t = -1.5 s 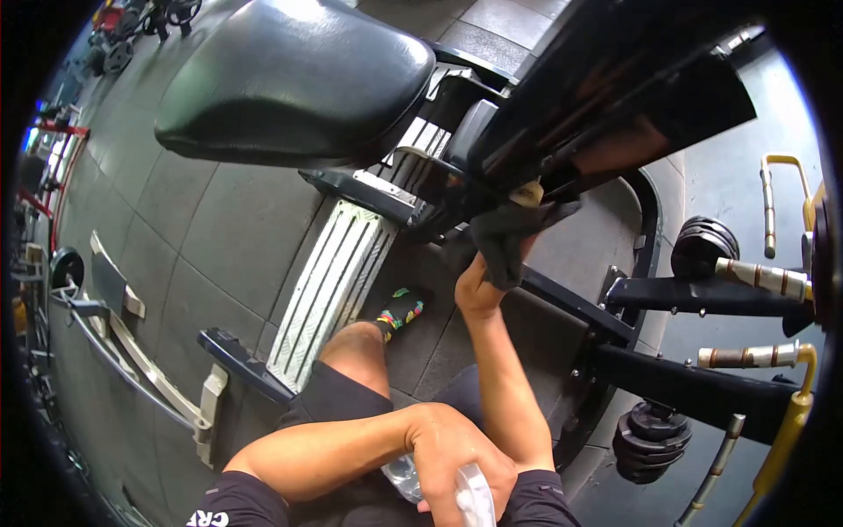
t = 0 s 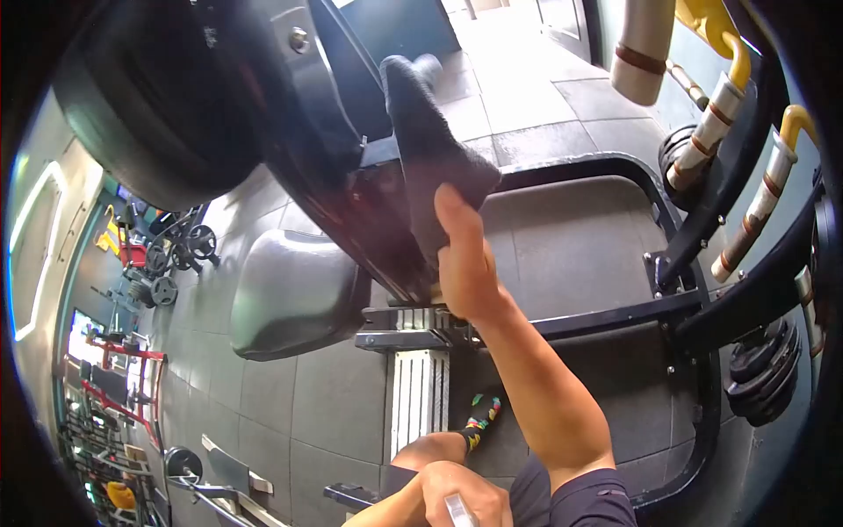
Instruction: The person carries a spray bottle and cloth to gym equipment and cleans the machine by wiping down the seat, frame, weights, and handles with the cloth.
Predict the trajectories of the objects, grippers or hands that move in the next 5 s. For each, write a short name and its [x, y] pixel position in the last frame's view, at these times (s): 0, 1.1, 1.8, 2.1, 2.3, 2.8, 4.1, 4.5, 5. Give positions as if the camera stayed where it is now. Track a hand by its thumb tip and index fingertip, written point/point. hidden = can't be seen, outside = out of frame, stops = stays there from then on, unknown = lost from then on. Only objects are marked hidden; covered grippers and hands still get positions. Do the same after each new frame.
dark gray cloth: [432, 152] [359, 126] [434, 144] [419, 131] [373, 158] [451, 193] [365, 268] [362, 256] [362, 236]
clear spray bottle: [460, 511] [428, 510] [438, 502] [442, 502] [438, 503] [443, 512] [460, 511] [443, 510] [463, 508]
right hand: [444, 228]/[421, 213] [348, 172]/[348, 126] [453, 146]/[426, 148] [442, 162]/[415, 160] [372, 154]/[360, 153] [456, 177]/[434, 181] [372, 324]/[365, 287] [389, 334]/[380, 285] [362, 288]/[367, 259]

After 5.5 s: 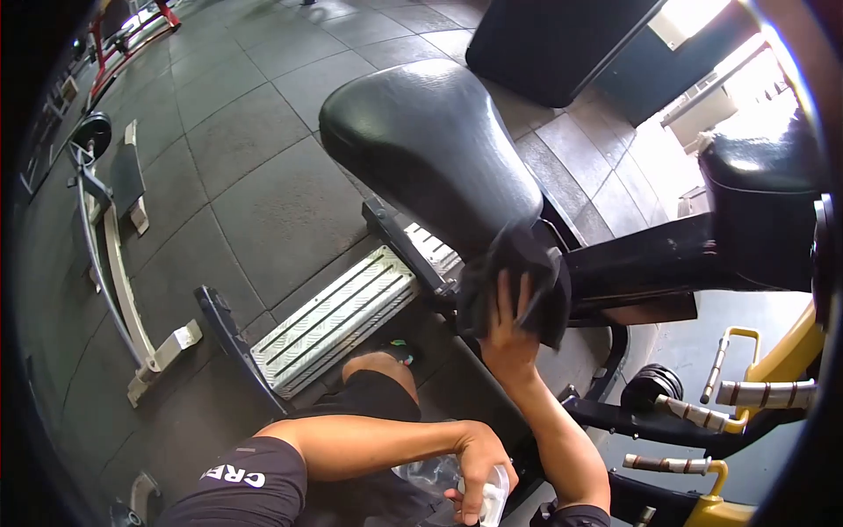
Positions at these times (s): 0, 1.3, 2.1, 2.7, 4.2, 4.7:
dark gray cloth: [516, 277] [525, 250] [680, 431] hidden [743, 377] [740, 433]
clear spray bottle: [464, 487] [447, 499] [477, 505] [485, 500] [488, 513] [484, 501]
left hand: [460, 524]/[462, 514] outside/[458, 517] [449, 526]/[455, 526] [452, 511]/[456, 518] outside/[469, 526] [475, 526]/[469, 514]
right hand: [486, 315]/[495, 285] [495, 294]/[505, 259] [691, 409]/[709, 408] unknown

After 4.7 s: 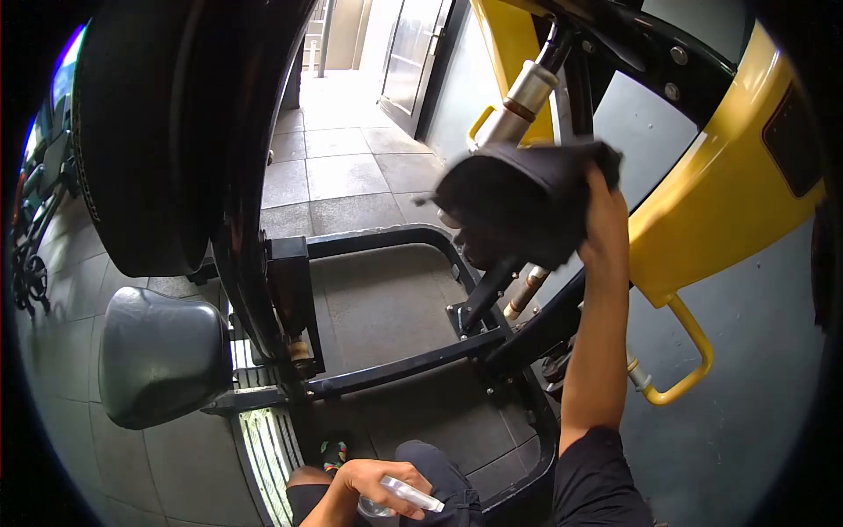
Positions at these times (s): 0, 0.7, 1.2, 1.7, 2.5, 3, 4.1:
dark gray cloth: [520, 200] [513, 209] [497, 139] [545, 182] [676, 99] outside [564, 35]
clear spray bottle: [398, 498] [399, 491] [415, 488] [422, 485] [429, 475] hidden [521, 454]
left hand: [415, 516]/[406, 512] [422, 509]/[411, 508] [414, 516]/[422, 508] [419, 509]/[439, 486] [420, 501]/[440, 487] [442, 497]/[458, 484] [480, 502]/[512, 494]
right hand: [592, 152]/[567, 154] [543, 195]/[527, 183] [496, 128]/[551, 112] [526, 189]/[537, 176] [626, 97]/[654, 75] [600, 7]/outside [552, 50]/[560, 55]

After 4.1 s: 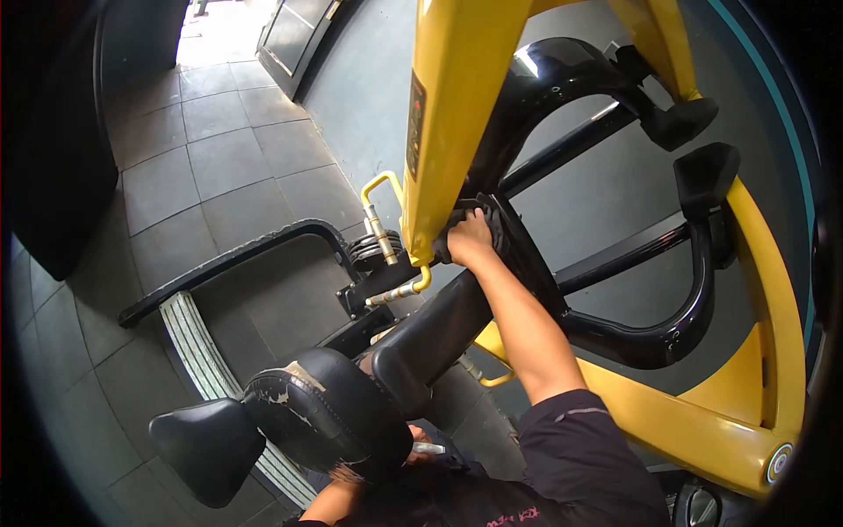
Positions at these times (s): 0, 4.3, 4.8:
dark gray cloth: [472, 220] hidden [635, 455]
clear spray bottle: [427, 448] [465, 459] [468, 461]
left hand: [422, 461]/[427, 457] [477, 469]/[466, 462] [473, 470]/[481, 458]

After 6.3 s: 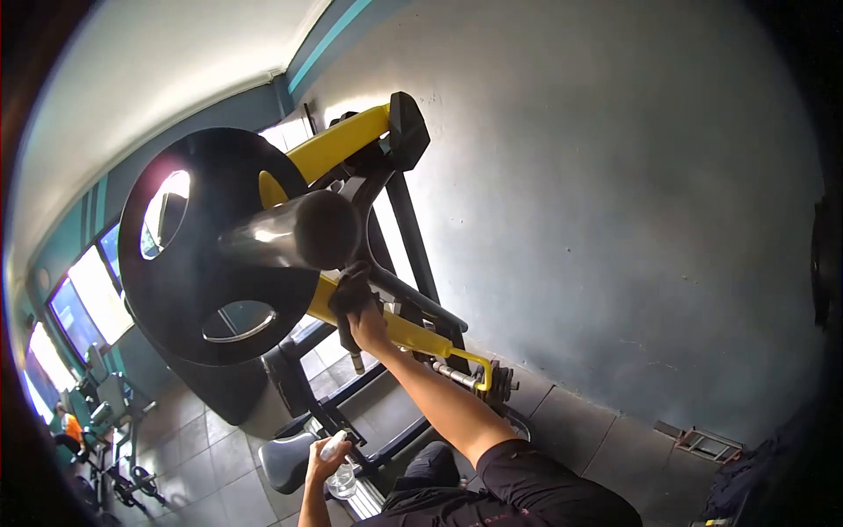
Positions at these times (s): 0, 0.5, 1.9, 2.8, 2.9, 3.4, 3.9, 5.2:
dark gray cloth: [352, 300] [447, 221] [364, 252] [314, 281] [311, 278] [324, 290] [320, 277] [429, 269]
clear spray bottle: [339, 466] [371, 434] [506, 465] [475, 463] [473, 455] [490, 422] [494, 426] [481, 402]
left hand: [349, 443]/[347, 449] [384, 424]/[382, 429] [484, 454]/[485, 460] [459, 449]/[461, 455] [457, 443]/[460, 449] [472, 415]/[475, 420] [474, 417]/[478, 422] [468, 392]/[471, 398]
right hand: [348, 304]/[349, 291] [433, 229]/[432, 220] [367, 259]/[361, 251] [322, 307]/[316, 270] [320, 304]/[312, 266] [336, 300]/[327, 284] [330, 281]/[320, 275] [432, 272]/[425, 269]

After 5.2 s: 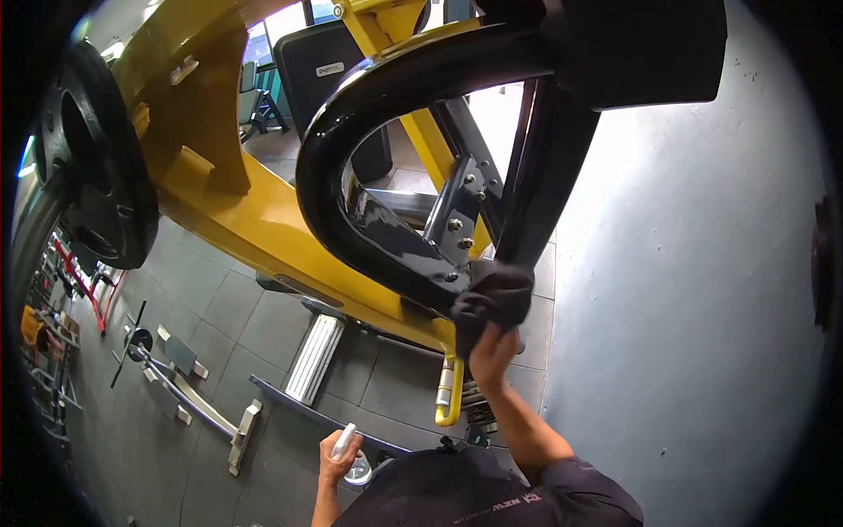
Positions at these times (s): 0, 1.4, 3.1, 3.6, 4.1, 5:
dark gray cloth: [491, 300] [587, 292] [478, 167] [476, 177] [473, 191] [462, 206]
clear spray bottle: [352, 457] [390, 449] [414, 479] hidden hidden [467, 482]
left hand: [360, 437]/[358, 441] [394, 427]/[390, 432] [420, 466]/[406, 468] unknown
right hand: [487, 311]/[488, 294] [592, 313]/[583, 302] [460, 164]/[460, 165] unknown

